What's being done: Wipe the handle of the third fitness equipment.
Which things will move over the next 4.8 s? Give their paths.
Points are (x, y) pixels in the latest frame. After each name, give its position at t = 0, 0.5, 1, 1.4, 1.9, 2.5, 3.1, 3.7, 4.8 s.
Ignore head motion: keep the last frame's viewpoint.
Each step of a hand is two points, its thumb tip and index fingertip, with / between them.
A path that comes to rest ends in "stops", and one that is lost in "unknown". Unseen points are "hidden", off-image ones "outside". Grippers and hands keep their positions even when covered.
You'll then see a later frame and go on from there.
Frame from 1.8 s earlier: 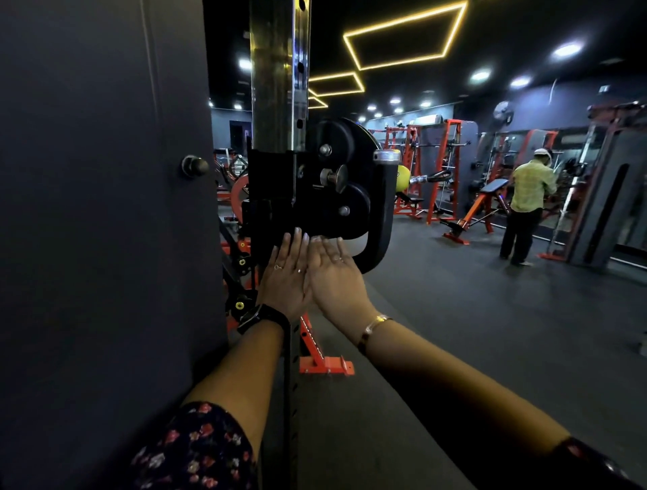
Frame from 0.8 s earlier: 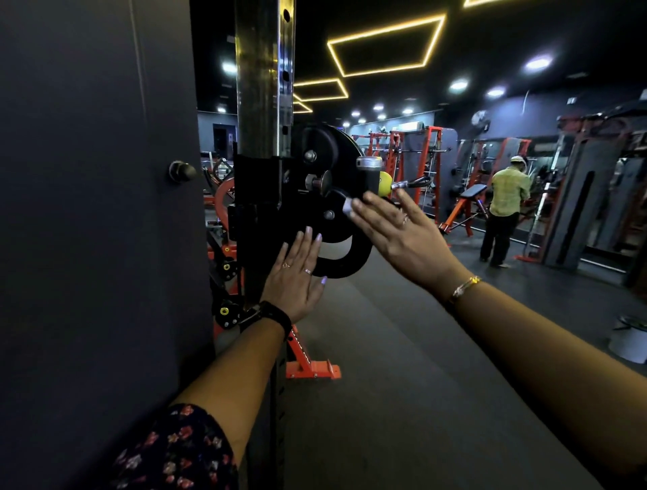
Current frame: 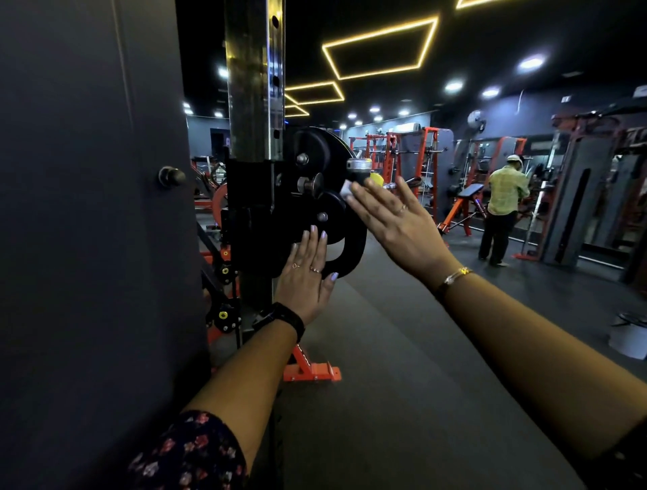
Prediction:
white folded wipe: (346, 189) (366, 219) (366, 214) (366, 192) (364, 198) (362, 235) (361, 262) (358, 264) (350, 239)
left hand: (333, 266)/(319, 231) (333, 266)/(330, 232) (339, 269)/(336, 233) (329, 231)/(322, 190) (344, 194)/(367, 152) (353, 206)/(378, 170) (357, 214)/(370, 178) (366, 220)/(373, 189) (363, 217)/(364, 186)
right hand: (379, 213)/(355, 187) (357, 268)/(369, 216) (362, 262)/(370, 210) (368, 234)/(373, 185) (364, 252)/(368, 198) (358, 268)/(369, 215) (359, 278)/(365, 231) (354, 279)/(359, 237) (357, 251)/(341, 220)

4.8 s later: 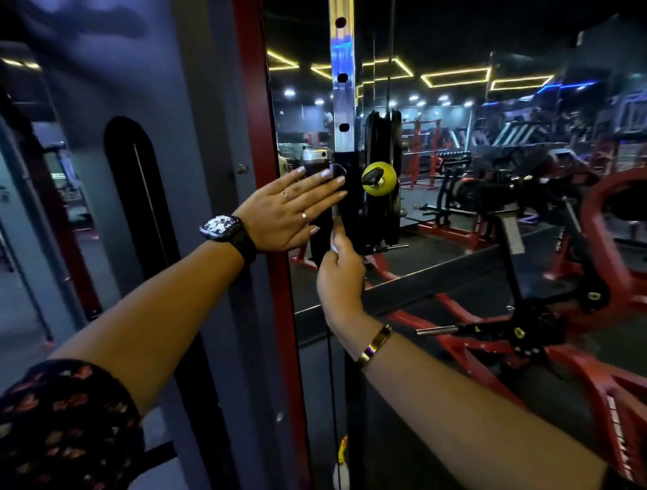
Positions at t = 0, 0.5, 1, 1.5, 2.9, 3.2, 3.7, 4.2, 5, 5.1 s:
white folded wipe: (334, 236) (335, 244) (328, 247) (331, 244) (329, 265) (342, 258) (329, 248) (329, 249) (330, 243) (338, 246)
left hand: (321, 213)/(343, 179) (327, 235)/(350, 204) (325, 235)/(347, 202) (320, 234)/(338, 202) (313, 251)/(339, 222) (315, 259)/(342, 227) stops
right hand: (333, 252)/(339, 215) (347, 275)/(340, 239) (346, 276)/(338, 242) (337, 276)/(335, 239) (362, 281)/(337, 267) (354, 292)/(341, 261) (349, 277)/(336, 244) (342, 276)/(334, 241) (343, 264)/(334, 232) (345, 276)/(343, 239)

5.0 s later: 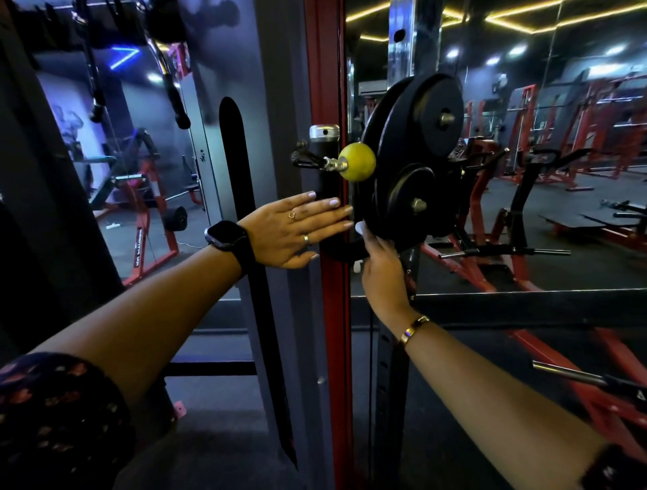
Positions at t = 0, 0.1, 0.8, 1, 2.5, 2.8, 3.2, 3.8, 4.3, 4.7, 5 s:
white folded wipe: (360, 229) (365, 234) (365, 238) (374, 244) (330, 225) (307, 226) (306, 229) (334, 178) (334, 117) (306, 116) (308, 106)
left hand: (321, 245)/(352, 214) (321, 243)/(351, 215) (315, 238)/(350, 214) (315, 239)/(351, 215) (293, 195)/(335, 169) (292, 194)/(329, 166) (304, 188)/(337, 165) (298, 210)/(313, 151) (313, 234)/(317, 185) (311, 233)/(319, 190) (308, 232)/(320, 189)
right hand: (371, 254)/(365, 218) (368, 268)/(371, 227) (363, 272)/(370, 232) (361, 281)/(380, 238) (334, 269)/(338, 224) (335, 252)/(309, 229) (344, 247)/(312, 229) (334, 225)/(337, 176) (321, 163)/(331, 130) (299, 157)/(304, 125) (305, 151)/(316, 114)

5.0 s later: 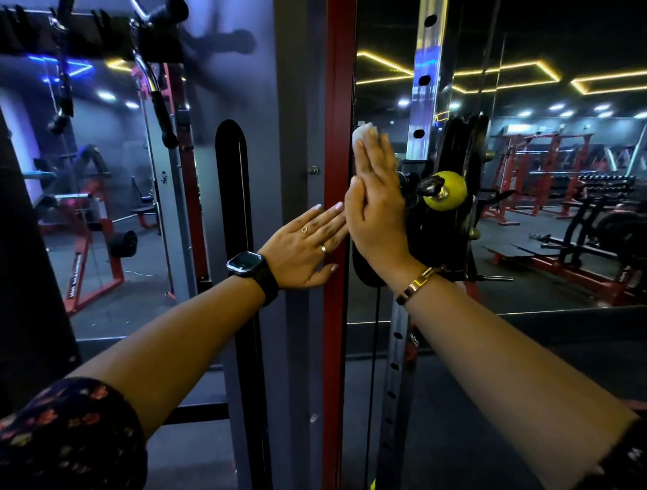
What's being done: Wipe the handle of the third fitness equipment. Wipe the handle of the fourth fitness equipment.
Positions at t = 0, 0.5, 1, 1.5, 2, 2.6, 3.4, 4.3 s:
white folded wipe: (361, 133) (385, 174) (345, 192) (340, 242) (387, 270) (395, 285) (400, 320) hidden
left hand: (340, 256)/(354, 214) (325, 193)/(361, 157) (336, 181)/(375, 153) (327, 191)/(373, 170) (332, 242)/(382, 224) (343, 287)/(386, 256) (384, 309)/(393, 297) unknown
right hand: (356, 175)/(364, 141) (373, 224)/(382, 179) (369, 227)/(349, 199) (368, 269)/(345, 246) (403, 307)/(376, 277) (401, 305)/(390, 266) (413, 323)/(396, 304) unknown

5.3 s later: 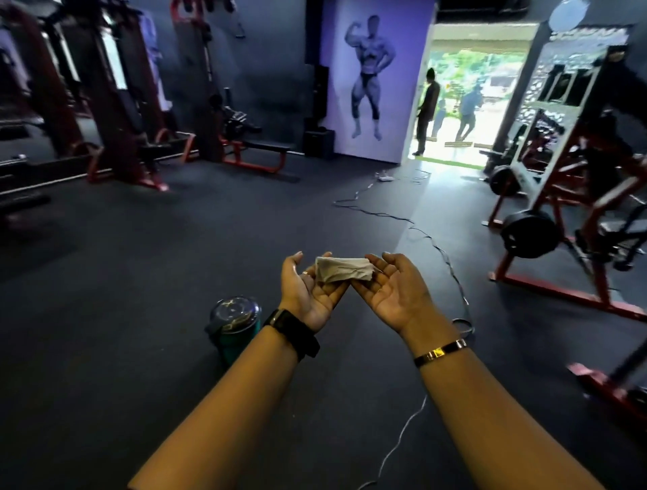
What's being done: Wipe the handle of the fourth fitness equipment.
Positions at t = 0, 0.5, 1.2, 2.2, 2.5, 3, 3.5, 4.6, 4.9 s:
white folded wipe: (344, 269) (330, 234) (383, 186) (348, 147) (330, 138) (285, 132) (234, 128) (113, 121) (87, 121)
left hand: (307, 254)/(335, 259) (302, 222)/(323, 226) (364, 177)/(375, 181) (337, 142)/(344, 144) (321, 133)/(326, 136) (276, 129)/(280, 131) (224, 125)/(228, 126) (100, 117)/(104, 119) (74, 117)/(79, 120)
right hand: (378, 257)/(362, 257) (356, 222)/(345, 224) (399, 175)/(390, 179) (356, 141)/(352, 142) (337, 131)/(332, 133) (289, 126)/(286, 127) (237, 122)/(235, 123) (116, 115)/(113, 116) (89, 115)/(86, 116)

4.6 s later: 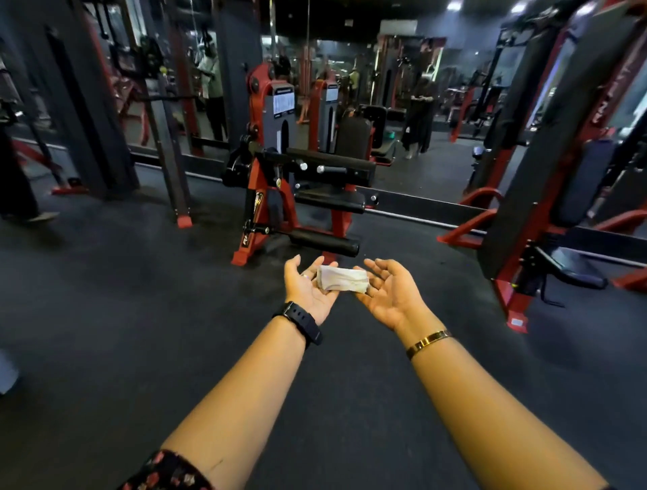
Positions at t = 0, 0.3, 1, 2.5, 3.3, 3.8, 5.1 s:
white folded wipe: (343, 279) (333, 230) (309, 167) (308, 155) (304, 160) stops
left hand: (304, 256)/(328, 259) (307, 214)/(325, 219) (293, 158)/(303, 162) (295, 167)/(306, 160) stops
right hand: (372, 264)/(360, 264) (354, 216)/(345, 216) (321, 158)/(316, 159) (312, 156)/(308, 153) (296, 167)/(303, 164) stops

